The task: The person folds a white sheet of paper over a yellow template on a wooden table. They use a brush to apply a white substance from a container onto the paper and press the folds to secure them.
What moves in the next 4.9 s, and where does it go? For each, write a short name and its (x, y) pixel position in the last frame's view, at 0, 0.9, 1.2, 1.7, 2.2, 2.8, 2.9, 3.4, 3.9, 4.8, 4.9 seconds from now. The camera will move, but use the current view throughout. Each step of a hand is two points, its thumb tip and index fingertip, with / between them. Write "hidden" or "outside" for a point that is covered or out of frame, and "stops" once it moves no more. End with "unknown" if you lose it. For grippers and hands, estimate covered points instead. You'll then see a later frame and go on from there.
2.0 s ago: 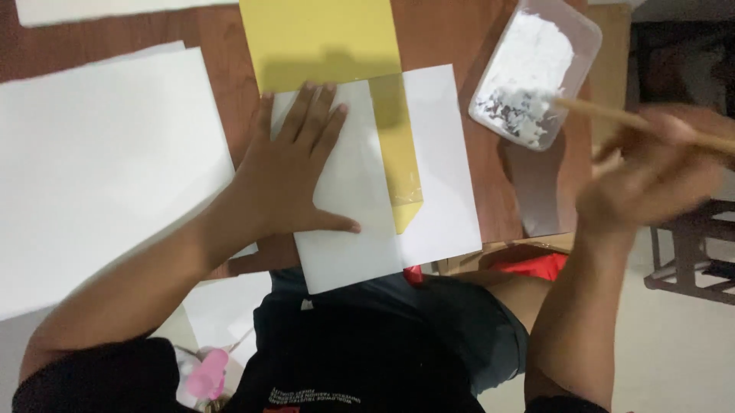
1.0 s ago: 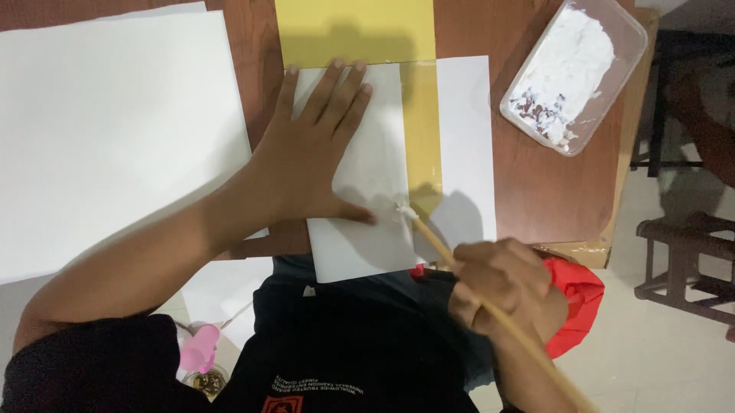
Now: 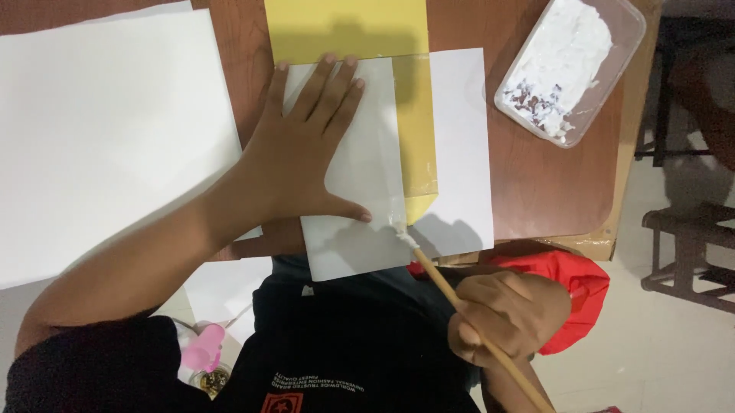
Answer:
wooden-handled brush: (479, 327) (629, 285) outside (617, 36) (620, 51) stops
folded white paper sheet: (388, 164) (390, 168) (392, 176) (379, 180) (373, 186) (372, 185) (374, 185) (368, 184) (354, 180) stops
left hand: (371, 222)/(360, 80) (372, 203)/(359, 81) (372, 170)/(356, 80) (365, 166)/(352, 86) (362, 171)/(345, 79) (363, 168)/(347, 73) (362, 168)/(346, 74) (363, 172)/(345, 74) stops
right hand: (468, 320)/(474, 317) (671, 320)/(671, 308) outside/(726, 59) (622, 22)/(616, 58) (499, 267)/(499, 275) (449, 259)/(453, 247) (451, 255)/(463, 233) (445, 248)/(438, 248) (403, 252)/(395, 221) (401, 261)/(389, 228) (401, 262)/(388, 229)

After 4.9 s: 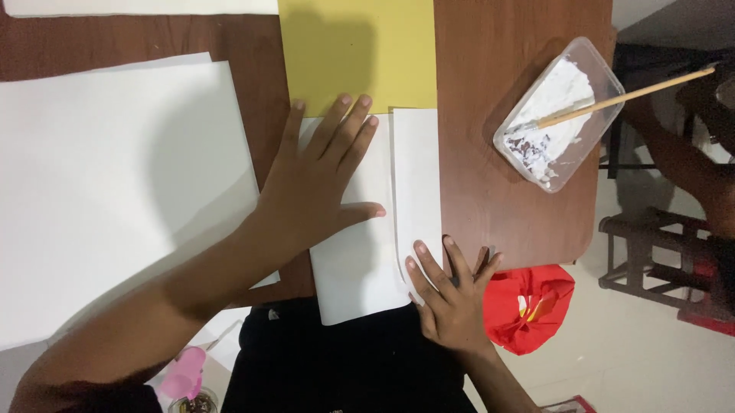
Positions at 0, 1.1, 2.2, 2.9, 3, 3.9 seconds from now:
folded white paper sheet: (376, 216) (380, 222) (375, 218) (396, 229) (391, 223) (382, 216)
left hand: (387, 213)/(372, 119) (382, 212)/(376, 122) (371, 154)/(389, 127) (390, 234)/(401, 163) (386, 306)/(401, 228) (374, 300)/(383, 292)
right hand: (418, 292)/(406, 261) (435, 190)/(422, 144) (406, 299)/(399, 254) (423, 307)/(440, 284) (425, 307)/(437, 286) (421, 289)/(414, 292)

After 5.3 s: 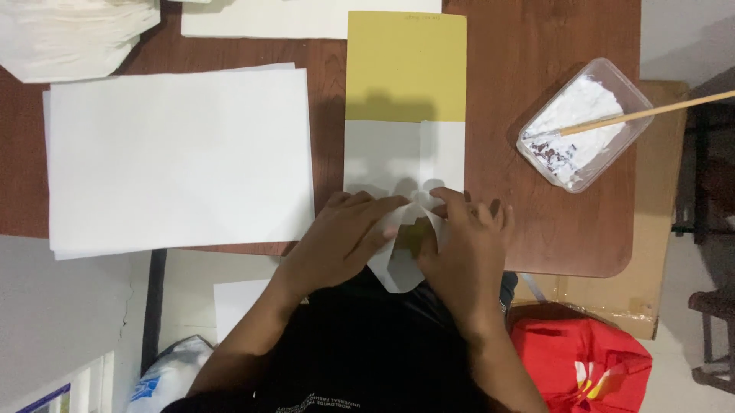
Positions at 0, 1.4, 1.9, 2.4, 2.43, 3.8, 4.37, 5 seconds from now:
folded white paper sheet: (403, 197) (407, 195) (406, 191) (404, 173) (404, 171) (402, 163) stops
left hand: (398, 229)/(407, 197) (398, 193)/(387, 196) (395, 199)/(396, 181) (410, 265)/(405, 177) (411, 266)/(405, 175) (397, 191)/(409, 141) stops
right hand: (428, 220)/(436, 189) (424, 194)/(429, 205) (423, 189)/(428, 197) (419, 163)/(428, 173) (419, 161)/(428, 171) (388, 287)/(406, 231) (401, 284)/(401, 251) (428, 231)/(423, 198)

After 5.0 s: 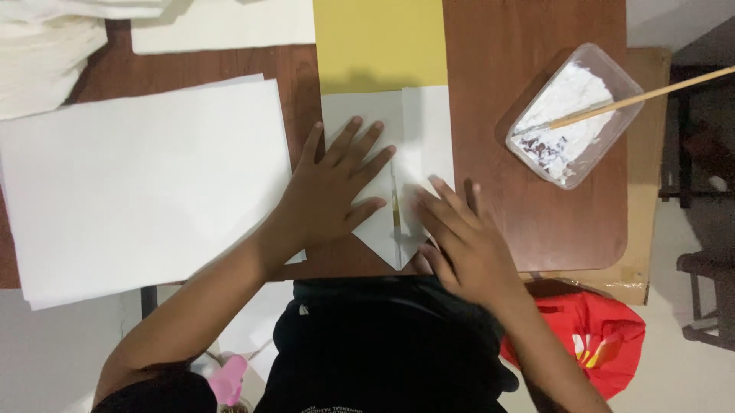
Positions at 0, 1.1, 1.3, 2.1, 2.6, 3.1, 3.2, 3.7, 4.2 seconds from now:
wooden-handled brush: (629, 101) (629, 101) (629, 101) (629, 101) (650, 96) (728, 121) (703, 117) outside (618, 174)
left hand: (384, 201)/(392, 150) (381, 203)/(396, 156) (382, 204)/(393, 153) (369, 185)/(386, 162) (360, 199)/(390, 159) (365, 191)/(391, 160) (365, 193)/(391, 161) (363, 195)/(387, 161) (361, 199)/(386, 157)
right hand: (422, 243)/(413, 209) (388, 307)/(395, 247) (395, 321)/(398, 268) (685, 153)/(665, 152) (690, 75)/(671, 97) (720, 95)/(710, 111) (700, 96)/(691, 110) outside (665, 156)/(628, 176)

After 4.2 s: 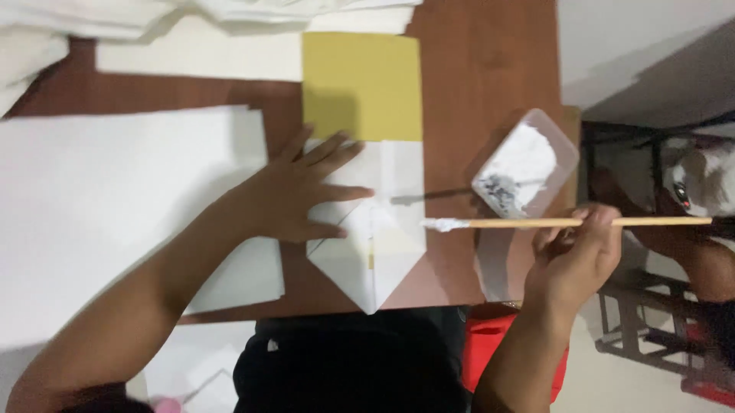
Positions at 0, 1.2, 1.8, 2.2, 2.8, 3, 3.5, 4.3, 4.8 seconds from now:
wooden-handled brush: (568, 221) (481, 271) (493, 282) (503, 297) (490, 287) (493, 291) (513, 290) (661, 194) (580, 164)
left hand: (348, 234)/(370, 194) (344, 251)/(369, 194) (344, 248)/(369, 195) (343, 250)/(368, 195) (343, 250)/(369, 195) (343, 250)/(368, 195) (344, 249)/(370, 195) (348, 233)/(345, 209) (346, 225)/(337, 221)
right hand: (607, 211)/(578, 225) (473, 264)/(458, 262) (505, 283)/(488, 264) (516, 304)/(480, 283) (504, 295)/(476, 275) (505, 295)/(476, 277) (523, 299)/(492, 277) (682, 189)/(645, 191) (607, 143)/(589, 183)

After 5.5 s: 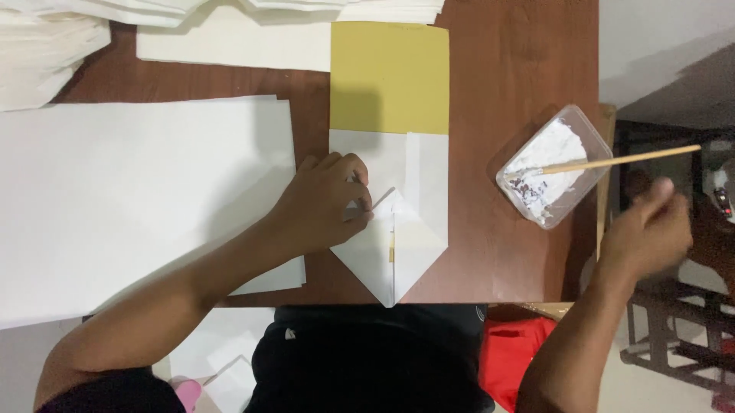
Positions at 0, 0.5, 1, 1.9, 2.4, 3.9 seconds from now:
left hand: (364, 212)/(361, 217) (368, 213)/(370, 207) (367, 219)/(372, 211) (356, 231)/(359, 231) (370, 235)/(360, 233) (355, 224)/(347, 202)
right hand: (662, 184)/(637, 198) (425, 227)/(427, 216) (419, 228)/(415, 219) (422, 238)/(408, 236) (415, 250)/(407, 244) (362, 334)/(375, 276)

